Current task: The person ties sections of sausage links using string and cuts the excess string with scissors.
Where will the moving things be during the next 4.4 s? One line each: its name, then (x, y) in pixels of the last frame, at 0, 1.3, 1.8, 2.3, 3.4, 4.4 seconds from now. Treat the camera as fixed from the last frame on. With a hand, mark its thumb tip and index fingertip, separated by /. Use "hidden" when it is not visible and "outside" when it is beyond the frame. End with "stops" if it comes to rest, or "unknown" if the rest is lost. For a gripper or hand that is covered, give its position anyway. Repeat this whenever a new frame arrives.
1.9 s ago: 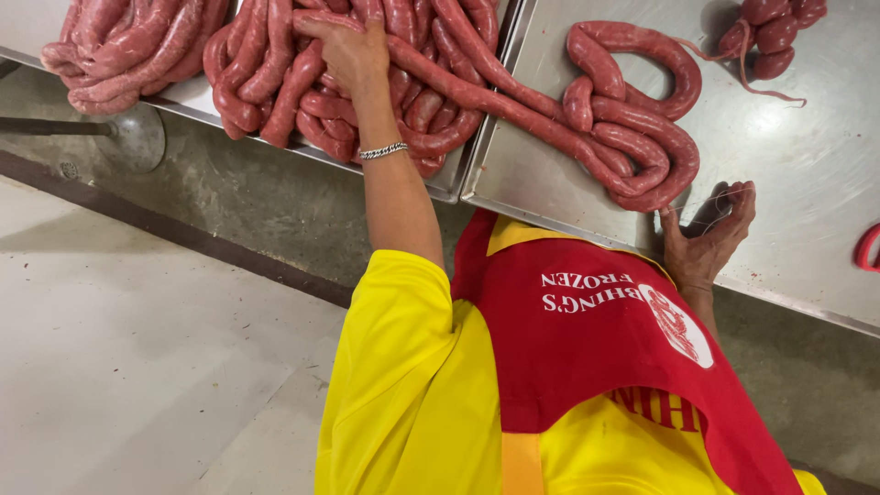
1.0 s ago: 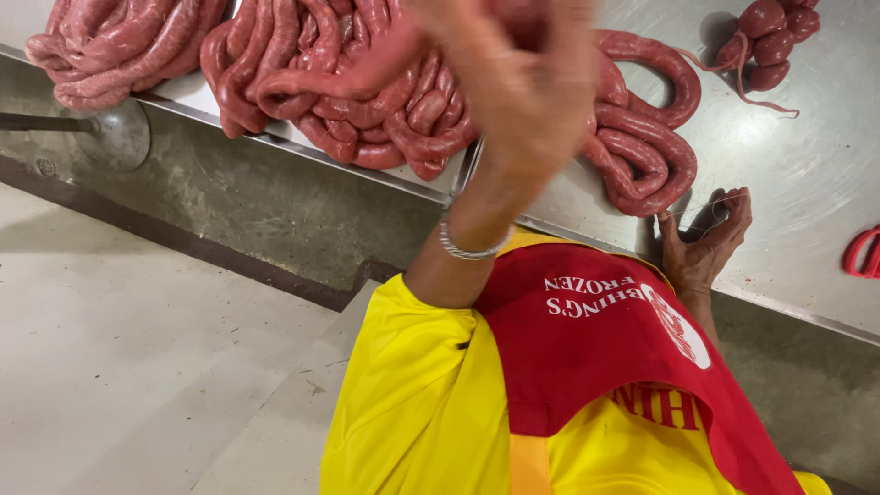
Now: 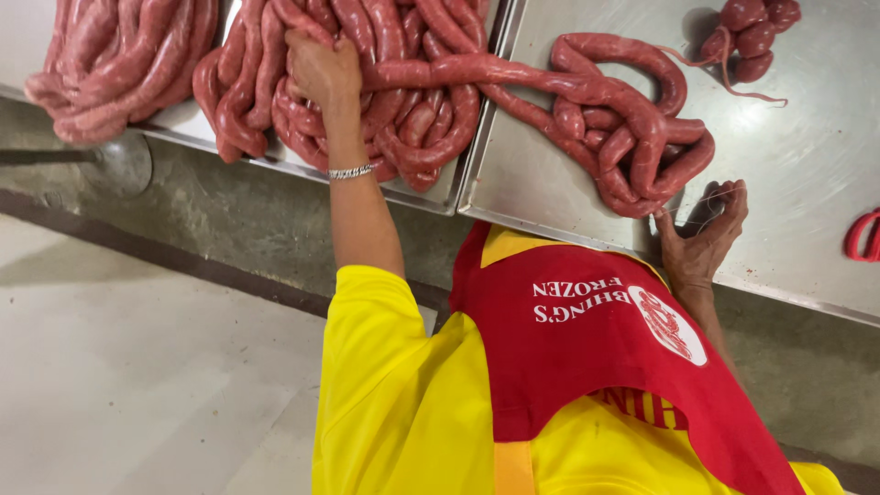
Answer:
long coiled sausage rope: (619, 121) (587, 95) (593, 117) (582, 91) (634, 122) (662, 127)
thin white string: (705, 206) (682, 190) hidden hidden outside hidden
left hand: (339, 44)/(304, 35) (738, 112)/(746, 63) (473, 68)/(428, 44) (440, 69)/(408, 48) (662, 245)/(670, 215) (719, 243)/(737, 217)
right hand: (652, 213)/(740, 188) (628, 203)/(712, 174) (598, 219)/(672, 172) (611, 157)/(674, 96) (838, 334)/outside (795, 235)/(826, 236)

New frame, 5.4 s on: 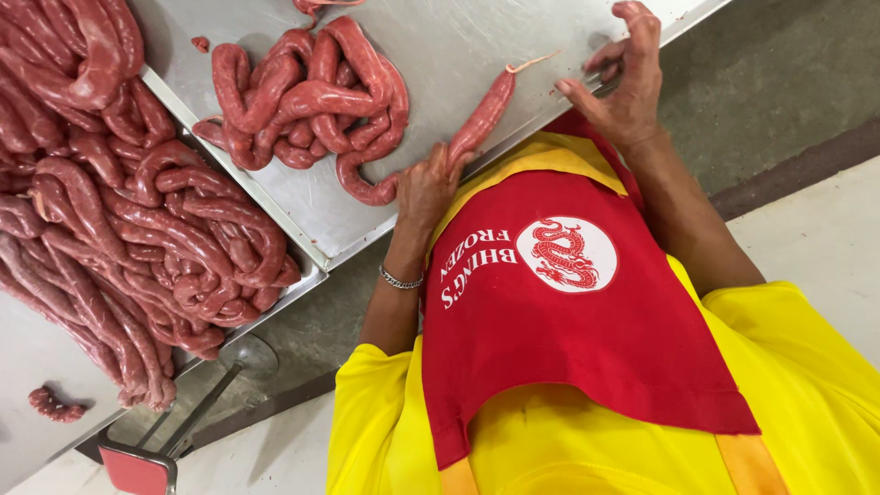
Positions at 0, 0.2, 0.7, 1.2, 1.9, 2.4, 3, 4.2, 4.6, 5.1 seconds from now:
long coiled sausage rope: (327, 107) (324, 109) (313, 118) (319, 121) (315, 122) (310, 116) (311, 115) (314, 120) (317, 121) (322, 120)
thin white string: hidden (551, 57) (590, 60) (632, 63) (519, 98) (521, 95) (536, 92) (552, 86) (527, 91) (553, 88)
left hand: (468, 156)/(444, 158) (452, 145)/(436, 131) (478, 134)/(464, 112) (482, 153)/(462, 115) (482, 129)/(474, 90) (513, 145)/(481, 119) (508, 136)/(483, 124) (539, 99)/(543, 92) (508, 89)/(519, 102) (493, 88)/(507, 97)
right hand: (559, 85)/(624, 7) (534, 97)/(564, 15) (570, 28)/(571, 15) (611, 99)/(642, 28) (526, 146)/(509, 53) (547, 106)/(549, 101) (551, 95)/(547, 90) (563, 90)/(553, 74) (541, 120)/(548, 106) (634, 60)/(647, 61)

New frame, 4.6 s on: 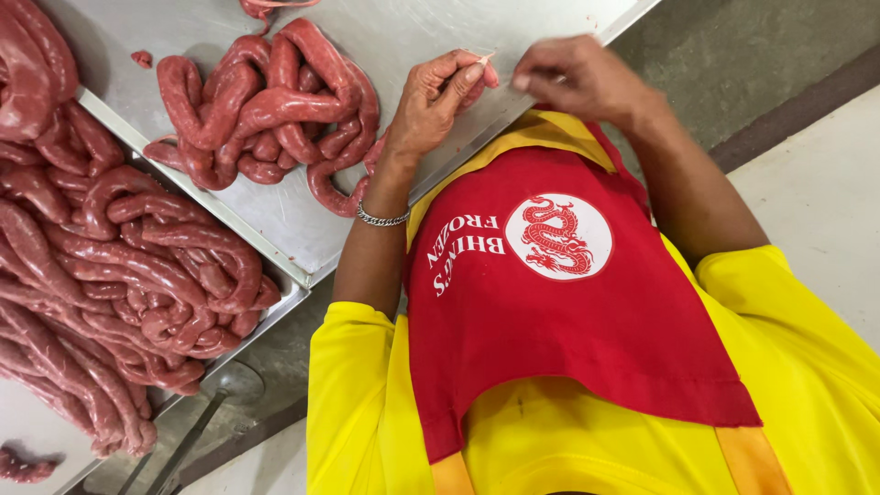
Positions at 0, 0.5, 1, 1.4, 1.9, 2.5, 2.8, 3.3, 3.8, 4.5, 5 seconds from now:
long coiled sausage rope: (280, 113) (287, 113) (283, 115) (286, 112) (276, 122) (268, 114) (253, 114) (251, 112) (266, 109) (291, 141) (298, 106)
thin white string: (500, 69) (528, 63) (535, 53) (624, 53) (597, 59) (490, 88) (493, 73) (495, 99) (495, 56) (603, 18) hidden
left hand: (480, 67)/(493, 80) (465, 67)/(480, 76) (444, 55)/(463, 62) (423, 66)/(437, 75) (441, 60)/(453, 73) (480, 68)/(492, 52) (465, 81)/(474, 64) (478, 62)/(486, 51) (493, 73)/(499, 42) (461, 79)/(447, 37) (441, 132)/(425, 114)
right hand: (517, 98)/(524, 84) (610, 28)/(624, 28) (611, 41)/(625, 9) outside (632, 75)/(645, 78) (494, 121)/(486, 99) (505, 82)/(513, 81) (517, 123)/(515, 114) (501, 52)/(506, 47) outside (500, 109)/(474, 81)

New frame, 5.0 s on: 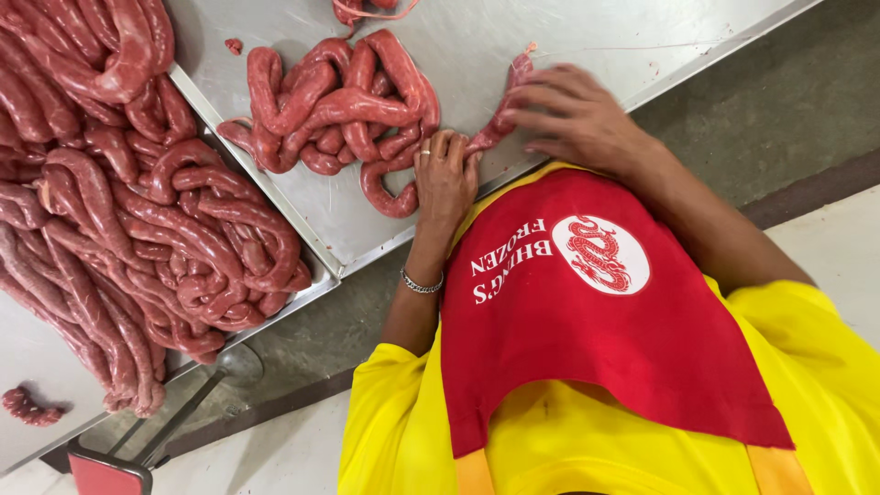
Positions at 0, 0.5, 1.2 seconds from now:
left hand: (477, 154)/(465, 135) (493, 158)/(486, 141) (502, 154)/(500, 141)
right hand: (536, 140)/(518, 111) (510, 144)/(510, 129) (508, 144)/(501, 135)

